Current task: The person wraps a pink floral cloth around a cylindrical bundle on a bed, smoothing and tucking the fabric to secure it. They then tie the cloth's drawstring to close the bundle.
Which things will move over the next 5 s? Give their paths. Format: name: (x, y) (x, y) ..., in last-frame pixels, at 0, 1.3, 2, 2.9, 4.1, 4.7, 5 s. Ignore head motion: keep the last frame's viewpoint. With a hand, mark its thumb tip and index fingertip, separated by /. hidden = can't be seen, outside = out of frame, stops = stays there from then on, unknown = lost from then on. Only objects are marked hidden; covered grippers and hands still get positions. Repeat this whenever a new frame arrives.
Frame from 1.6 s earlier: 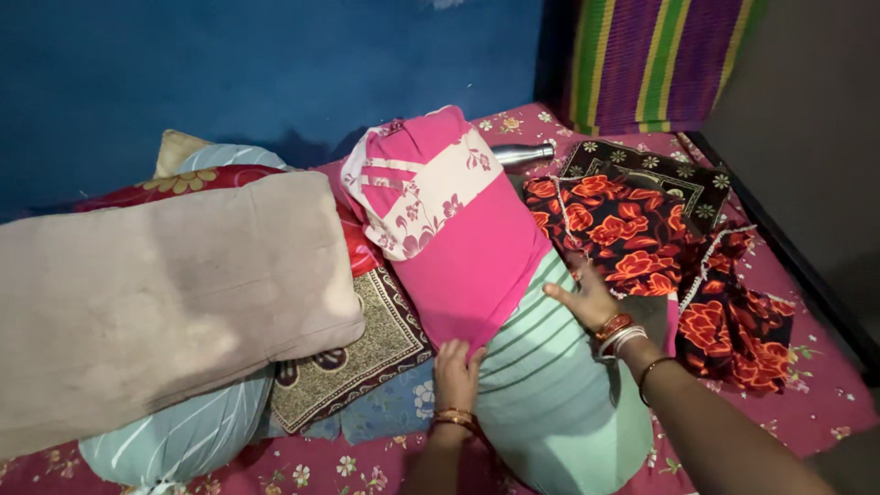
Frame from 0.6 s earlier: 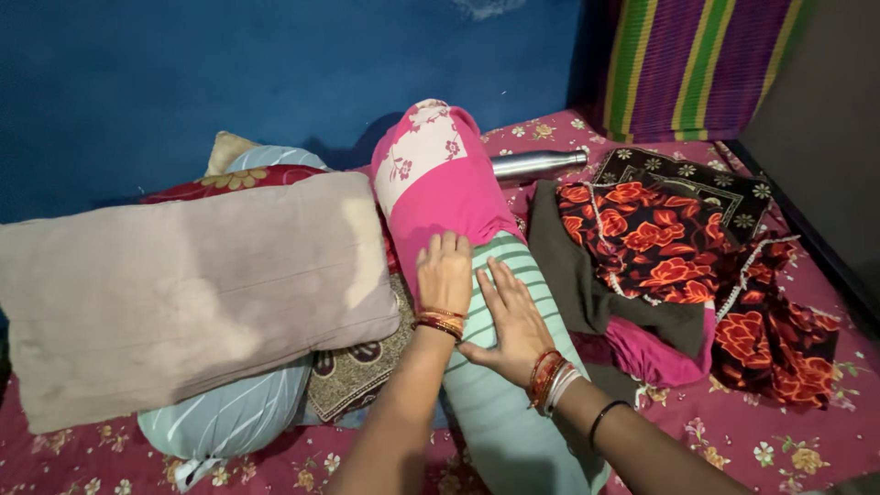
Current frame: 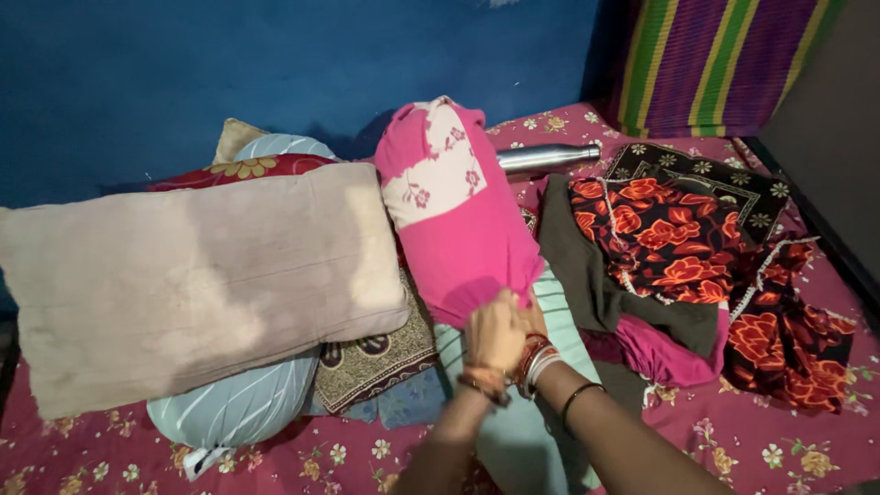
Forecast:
pink floral cloth cover: (451, 213) (483, 225) (494, 224) (459, 247) (450, 198) (447, 213) (455, 221)
mint green bolster pillow: (516, 371) (557, 398) (561, 404) (544, 405) (500, 354) (493, 373) (498, 394)
left hand: (516, 302)/(512, 306) (506, 345)/(499, 349) (545, 339)/(527, 321) (528, 352)/(502, 363) (456, 296)/(441, 303) (505, 280)/(496, 288) (537, 336)/(508, 337)
right hand: (485, 327)/(490, 301) (506, 347)/(532, 302) (558, 329)/(575, 308) (537, 347)/(536, 324) (479, 325)/(520, 264) (486, 331)/(492, 293) (488, 344)/(490, 323)

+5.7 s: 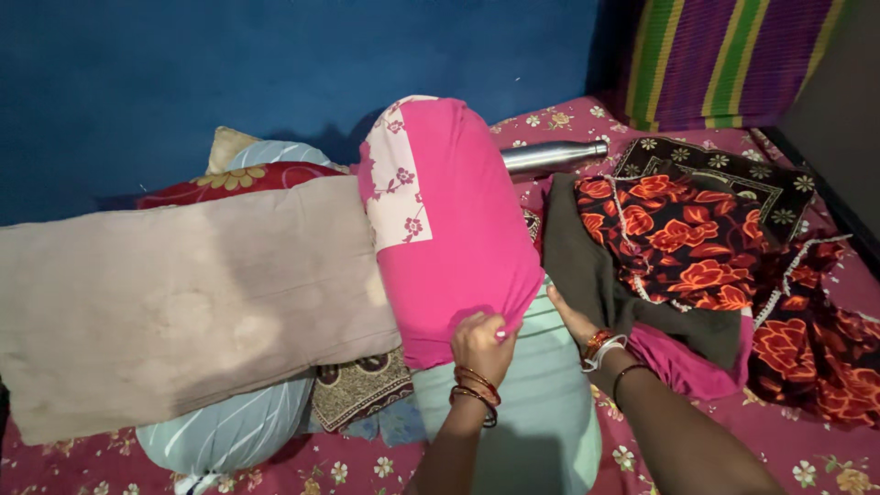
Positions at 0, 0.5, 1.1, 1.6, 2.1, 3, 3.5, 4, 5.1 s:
pink floral cloth cover: (447, 227) (476, 152) (474, 165) (494, 208) (493, 205) (434, 179) (428, 209) (438, 226) (439, 220)
mint green bolster pillow: (516, 392) (540, 326) (535, 345) (562, 390) (557, 394) (498, 371) (481, 398) (498, 408) (487, 392)
left hand: (518, 323)/(498, 333) (456, 222)/(442, 247) (508, 227)/(502, 218) (566, 321)/(563, 315) (544, 312)/(541, 303) (469, 250)/(463, 250) (497, 290)/(480, 299) (484, 343)/(457, 329) (429, 354)/(420, 357)
right hand: (553, 290)/(557, 300) (575, 212)/(579, 233) (511, 313)/(523, 264) (535, 334)/(531, 324) (546, 343)/(542, 309) (472, 329)/(492, 252) (457, 326)/(462, 295) (469, 317)/(467, 306) (457, 407)/(475, 341)

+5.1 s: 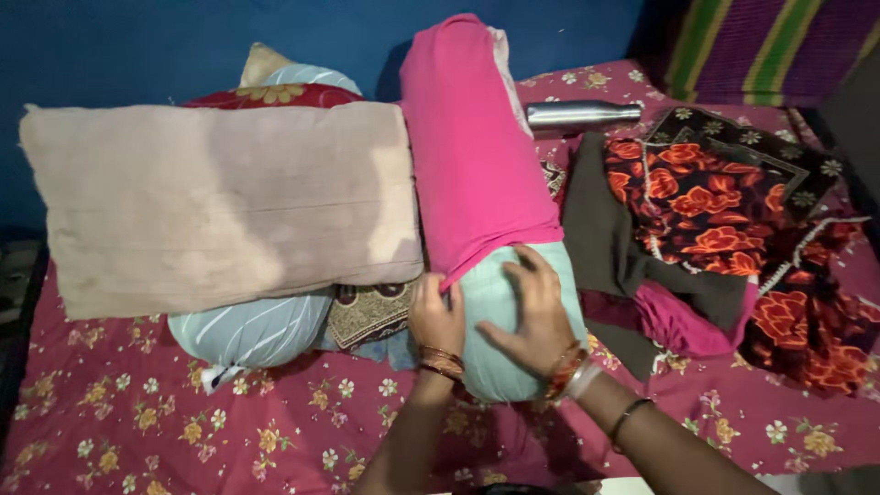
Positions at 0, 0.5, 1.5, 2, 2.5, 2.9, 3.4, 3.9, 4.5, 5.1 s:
pink floral cloth cover: (478, 148) (489, 141) (485, 150) (478, 155) (476, 150) (507, 46) (533, 140) (540, 125) (528, 135) (472, 82)
mint green bolster pillow: (509, 316) (510, 326) (518, 336) (502, 333) (494, 322) (558, 228) (540, 286) (557, 273) (543, 283) (536, 201)
left hand: (454, 280)/(444, 282) (564, 250)/(555, 233) (538, 271)/(512, 261) (496, 280)/(486, 270) (495, 265)/(484, 252) (466, 85)/(448, 105) (474, 245)/(468, 241) (535, 211)/(534, 201) (500, 250)/(494, 241) (463, 211)/(469, 212)
right hand: (482, 323)/(506, 264) (529, 310)/(556, 264) (547, 252)/(554, 249) (530, 279)/(548, 267) (556, 265)/(525, 286) (662, 174)/(646, 179) (604, 228)/(607, 233) (518, 262)/(553, 213) (557, 262)/(577, 232) (530, 164)/(561, 98)

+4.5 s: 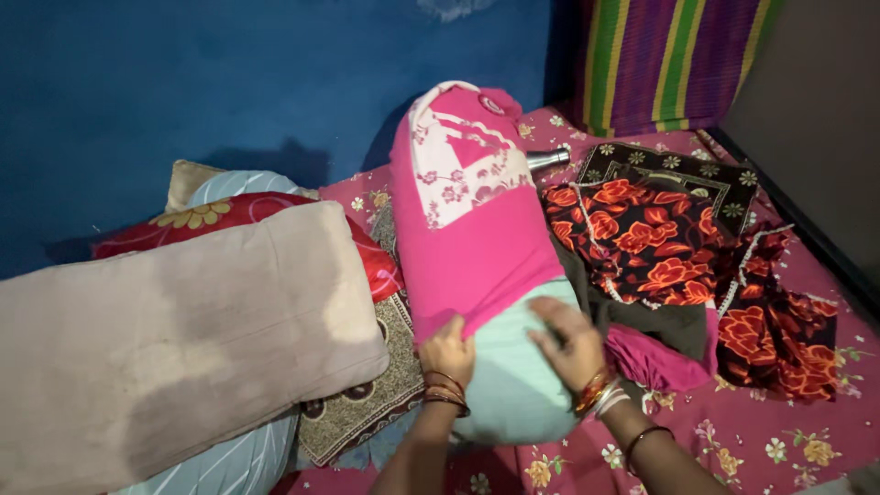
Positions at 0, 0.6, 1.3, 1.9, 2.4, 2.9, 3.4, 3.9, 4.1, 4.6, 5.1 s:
pink floral cloth cover: (472, 213) (406, 173) (403, 171) (393, 201) (401, 189) (394, 198) (410, 206) (423, 202) (429, 195) (458, 193) (498, 194)
mint green bolster pillow: (520, 360) (494, 286) (480, 313) (479, 337) (463, 336) (447, 350) (427, 353) (458, 346) (479, 340) (519, 309) (547, 326)
left hand: (470, 333)/(461, 324) (424, 301)/(430, 299) (424, 230)/(420, 226) (432, 316)/(434, 328) (428, 289)/(417, 297) (478, 260)/(477, 253) (492, 326)/(479, 317) (398, 311)/(389, 297) (413, 291)/(411, 291) (483, 291)/(474, 283) (485, 307)/(472, 302)
right hand: (529, 337)/(541, 301) (478, 268)/(493, 190) (443, 321)/(450, 248) (416, 321)/(417, 287) (464, 351)/(483, 285) (430, 341)/(449, 289) (450, 323)/(451, 322) (458, 325)/(489, 287) (439, 385)/(438, 322) (474, 291)/(503, 260) (584, 283)/(619, 266)

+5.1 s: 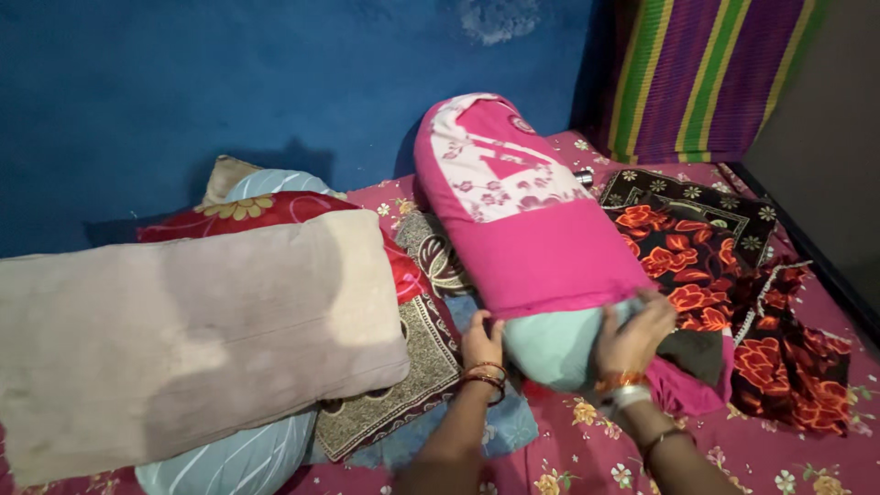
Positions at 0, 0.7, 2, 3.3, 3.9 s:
pink floral cloth cover: (523, 213) (542, 213) (570, 198) (575, 224) (583, 211)
mint green bolster pillow: (564, 344) (603, 330) (527, 347) (551, 350) (567, 337)
left hand: (501, 322)/(488, 316) (517, 316)/(512, 315) (554, 291)/(537, 282) (503, 321)/(498, 304) (516, 278)/(517, 276)
right hand: (604, 303)/(639, 289) (560, 378)/(545, 307) (540, 362)/(552, 313) (598, 364)/(612, 346) (571, 379)/(634, 335)

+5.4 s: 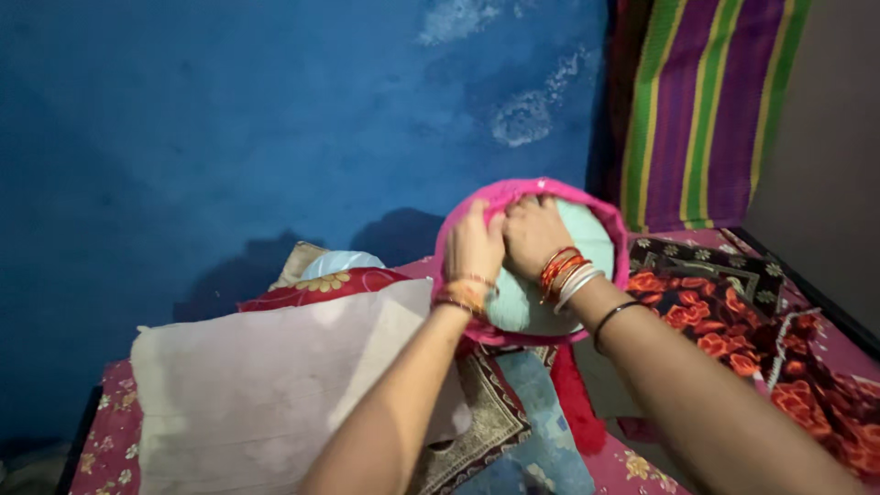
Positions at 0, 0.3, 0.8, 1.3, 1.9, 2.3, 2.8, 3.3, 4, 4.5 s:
pink floral cloth cover: (529, 206) (495, 231) (509, 214) (522, 213) (492, 238) (490, 225) (601, 275) (589, 274) (611, 238) (631, 293)
mint green bolster pillow: (547, 268) (514, 288) (532, 265) (552, 262) (527, 278) (510, 270) (589, 166) (585, 157) (588, 154) (590, 152)
left hand: (501, 213)/(488, 202) (465, 245)/(452, 240) (496, 223)/(482, 219) (525, 218)/(513, 213) (479, 237)/(430, 257) (436, 265)/(419, 279) (461, 139)/(459, 134) (420, 122)/(420, 127) (439, 13)/(461, 1) (501, 91)/(509, 94)
right hand: (503, 244)/(510, 233) (469, 274)/(471, 260) (497, 242)/(501, 236) (528, 245)/(521, 222) (587, 249)/(596, 257) (578, 200)/(577, 204) outside/(711, 24) (678, 229)/(691, 109) outside (736, 25)/(738, 77)

